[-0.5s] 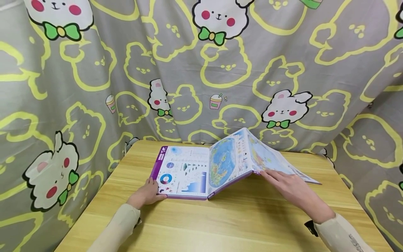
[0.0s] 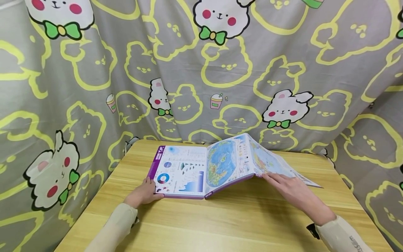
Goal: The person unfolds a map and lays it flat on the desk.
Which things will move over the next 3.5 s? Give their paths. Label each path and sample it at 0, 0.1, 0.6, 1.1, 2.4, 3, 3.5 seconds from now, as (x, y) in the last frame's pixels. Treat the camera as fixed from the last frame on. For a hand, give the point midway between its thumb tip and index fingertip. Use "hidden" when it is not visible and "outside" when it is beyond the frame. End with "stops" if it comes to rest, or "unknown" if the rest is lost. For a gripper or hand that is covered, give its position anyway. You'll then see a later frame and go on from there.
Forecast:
folding world map with purple edges: (227, 165) (227, 165) (226, 167) (225, 169) (221, 172) stops
right hand: (272, 180) (272, 181) (274, 185) (275, 188) (269, 199) (266, 204) (264, 206)

